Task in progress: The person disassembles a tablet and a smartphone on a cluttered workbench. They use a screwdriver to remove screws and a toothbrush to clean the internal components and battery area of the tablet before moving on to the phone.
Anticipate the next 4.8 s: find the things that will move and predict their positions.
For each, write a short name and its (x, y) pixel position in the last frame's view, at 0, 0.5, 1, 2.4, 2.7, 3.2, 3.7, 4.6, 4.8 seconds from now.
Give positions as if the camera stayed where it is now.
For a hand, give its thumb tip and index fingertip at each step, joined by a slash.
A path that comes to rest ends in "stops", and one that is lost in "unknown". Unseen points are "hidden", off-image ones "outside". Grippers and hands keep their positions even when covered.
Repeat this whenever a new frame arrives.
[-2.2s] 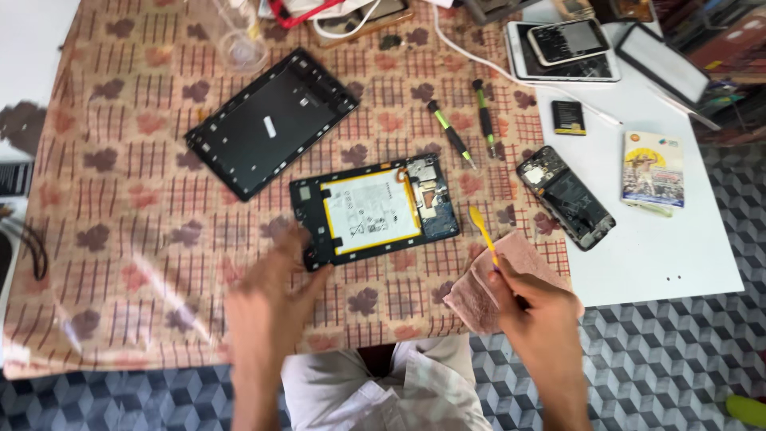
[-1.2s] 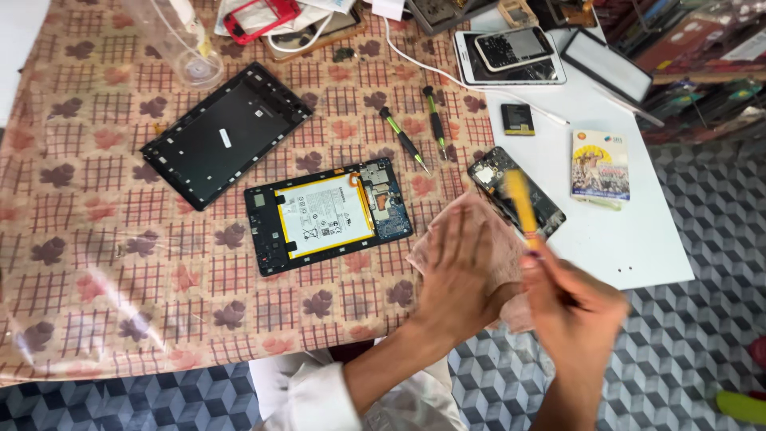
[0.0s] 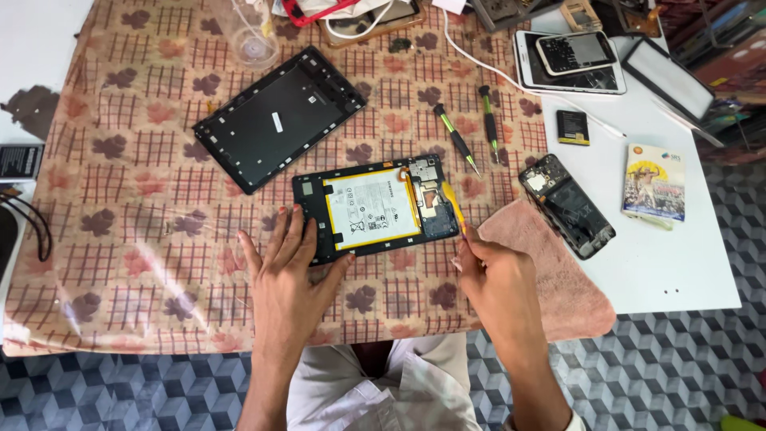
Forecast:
yellow and purple toothbrush: (463, 227) (450, 255) (443, 253) (531, 242) (508, 239) (374, 245) (301, 236) (211, 265) (178, 243)
dark tablet back cover: (279, 120) (279, 120) (279, 120) (279, 120) (276, 114) (248, 134) (167, 203) (214, 183) (231, 177)
left hand: (346, 261)/(311, 224) (346, 256)/(311, 221) (350, 256)/(312, 220) (332, 175)/(295, 128) (236, 152)/(203, 154) (163, 156)/(165, 155) (76, 248)/(90, 232) (126, 220)/(146, 174) (128, 218)/(151, 173)
right hand: (461, 253)/(464, 248) (455, 276)/(456, 276) (447, 285)/(451, 290) (528, 267)/(529, 243) (508, 262)/(504, 244) (377, 272)/(379, 254) (314, 258)/(308, 235) (235, 283)/(211, 253) (211, 270)/(189, 240)

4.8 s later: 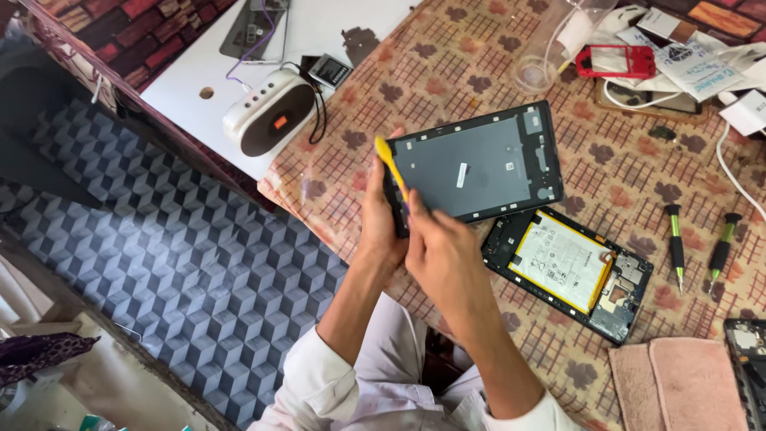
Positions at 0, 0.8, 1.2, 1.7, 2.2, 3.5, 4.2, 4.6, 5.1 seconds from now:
yellow and purple toothbrush: (405, 193) (402, 230) (469, 253) (478, 250) (415, 259) (519, 176) (496, 185) (526, 227) (446, 242)
dark tablet back cover: (472, 169) (434, 174) (435, 173) (438, 176) (439, 172) (449, 184) (452, 184) (448, 182) (438, 173)
left hand: (375, 154)/(403, 131) (355, 166)/(381, 143) (355, 172)/(395, 159) (360, 177)/(396, 167) (355, 168)/(396, 159) (382, 176)/(400, 197) (381, 179)/(396, 203) (378, 182)/(396, 198) (368, 179)/(388, 191)
right hand: (412, 226)/(412, 196) (414, 264)/(410, 238) (465, 293)/(463, 290) (457, 288)/(458, 296) (429, 284)/(431, 277) (511, 203)/(512, 195) (488, 231)/(504, 194) (520, 264)/(535, 234) (459, 265)/(462, 241)

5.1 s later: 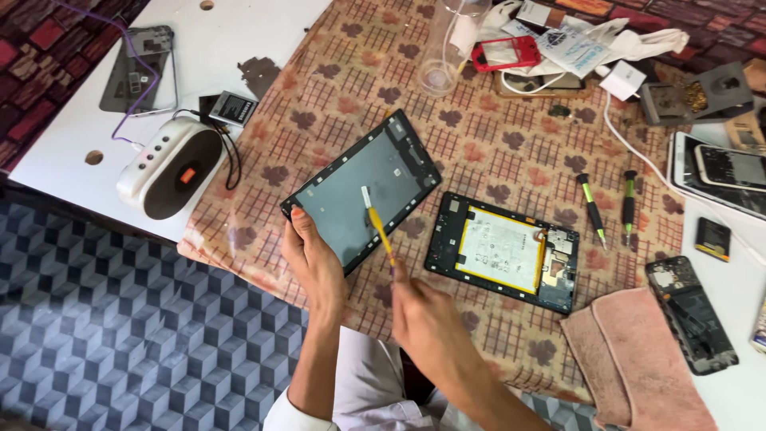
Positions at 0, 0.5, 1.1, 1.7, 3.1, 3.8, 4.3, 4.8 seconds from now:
yellow and purple toothbrush: (390, 254) (433, 185) (530, 195) (614, 253) (560, 271) (535, 281) (544, 278) (553, 253)
dark tablet back cover: (363, 193) (378, 196) (348, 174) (481, 243) (501, 247) (503, 251) (493, 248) (464, 234)
tablet body with white battery: (502, 253) (502, 253) (502, 253) (502, 253) (502, 253) (503, 256) (494, 251) (466, 236)
left hand: (297, 210)/(322, 216) (291, 210)/(321, 210) (332, 223)/(317, 207) (414, 278)/(445, 257) (448, 261)/(425, 238) (441, 250)/(423, 231) (430, 220)/(414, 224) (396, 219)/(398, 200)
right hand: (407, 274)/(405, 249) (426, 233)/(425, 217) (532, 227)/(539, 202) (617, 282)/(604, 274) (550, 296)/(552, 293) (532, 313)/(544, 299) (529, 310)/(545, 294) (534, 277)/(530, 276)

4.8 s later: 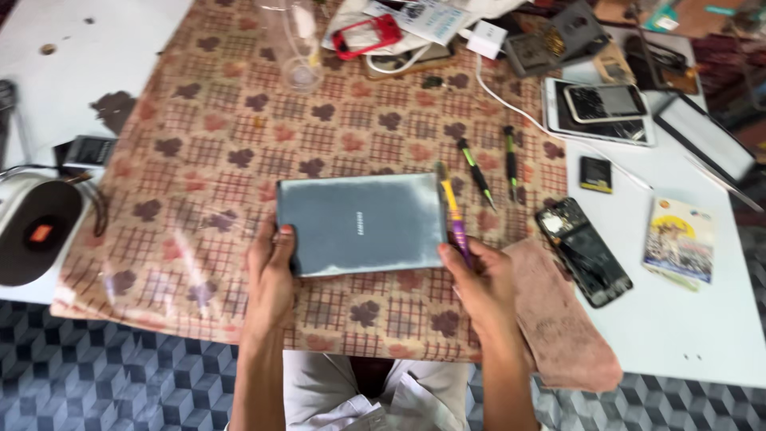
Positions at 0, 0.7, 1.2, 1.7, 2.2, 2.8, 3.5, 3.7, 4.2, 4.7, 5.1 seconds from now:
yellow and purple toothbrush: (456, 221) (473, 210) (456, 189) (436, 194) (476, 218) (486, 227) (577, 290) (581, 299) (611, 282) (515, 273) (515, 273)
dark tablet back cover: (360, 224) (384, 256) (370, 269) (286, 191) (180, 119) (186, 122) stops
tablet body with white battery: (360, 225) (383, 256) (368, 270) (286, 192) (180, 119) (186, 122) stops
left hand: (287, 224)/(293, 205) (296, 231)/(318, 230) (267, 246)/(283, 235) (187, 211)/(211, 197) (129, 126)/(132, 130) (183, 166)/(168, 199) (183, 292)/(144, 274) (195, 300)/(166, 284) (216, 280)/(177, 278) (386, 300)/(368, 285) (345, 296)/(331, 284)
right hand: (443, 249)/(441, 249) (471, 245)/(464, 250) (447, 209)/(443, 229) (446, 217)/(425, 208) (475, 245)/(458, 237) (481, 256)/(468, 246) (579, 236)/(533, 268) (580, 247)/(534, 277) (602, 307)/(578, 296) (575, 279)/(594, 264) (576, 286)/(616, 244)

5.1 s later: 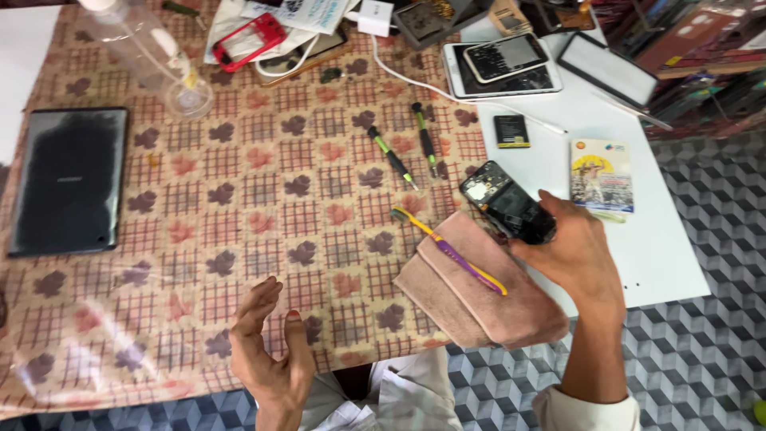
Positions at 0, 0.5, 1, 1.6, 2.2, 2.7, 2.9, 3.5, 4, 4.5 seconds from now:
black smartphone with exposed internals: (507, 206) (497, 202) (299, 277) (316, 279) (334, 282) (318, 287) (318, 287) (316, 285) (316, 288) (322, 283)
green and black screwdriver: (393, 157) (393, 157) (393, 157) (393, 157) (392, 155) (315, 254) (329, 256) (325, 260) (312, 270) (312, 279)
left hand: (289, 313)/(268, 307) (225, 324)/(202, 320) (297, 322)/(223, 245) (313, 313)/(246, 250) (325, 323)/(277, 262) (323, 322)/(278, 264) (320, 320)/(276, 262) (320, 319)/(273, 261) (325, 322)/(273, 261) (327, 324)/(275, 262)
right hand: (515, 243)/(543, 193) (515, 222)/(527, 190) (332, 308)/(320, 254) (451, 237)/(452, 212) (418, 165)/(406, 128) (323, 270)/(353, 205) (328, 269)/(365, 217) (325, 273)/(360, 225) (321, 279)/(342, 241) (323, 289)/(343, 248)

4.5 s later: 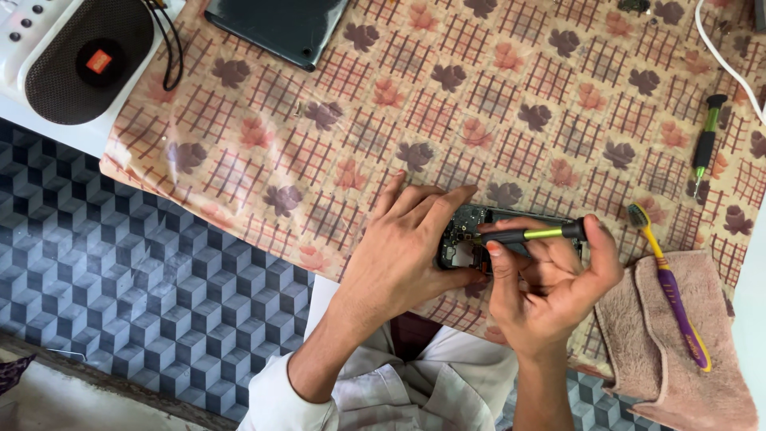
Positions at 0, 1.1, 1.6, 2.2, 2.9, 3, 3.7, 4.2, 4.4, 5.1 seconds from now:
green and black screwdriver: (529, 235) (501, 230) (498, 228) (493, 227) (501, 223) (504, 222) (503, 224) (484, 230) (483, 231) (497, 232)
left hand: (478, 283)/(469, 187) (472, 279)/(463, 186) (470, 282)/(460, 185) (469, 276)/(463, 185) (469, 278)/(461, 186) (470, 281)/(460, 185) (458, 276)/(456, 186) (456, 273)/(452, 188) (450, 273)/(453, 189) (460, 277)/(457, 187)
right hand: (499, 246)/(583, 222) (472, 245)/(529, 207) (470, 241)/(519, 200) (465, 241)/(531, 196) (471, 240)/(546, 193) (472, 239)/(535, 192) (450, 251)/(530, 201) (449, 244)/(503, 199) (446, 245)/(510, 205) (457, 243)/(522, 199)

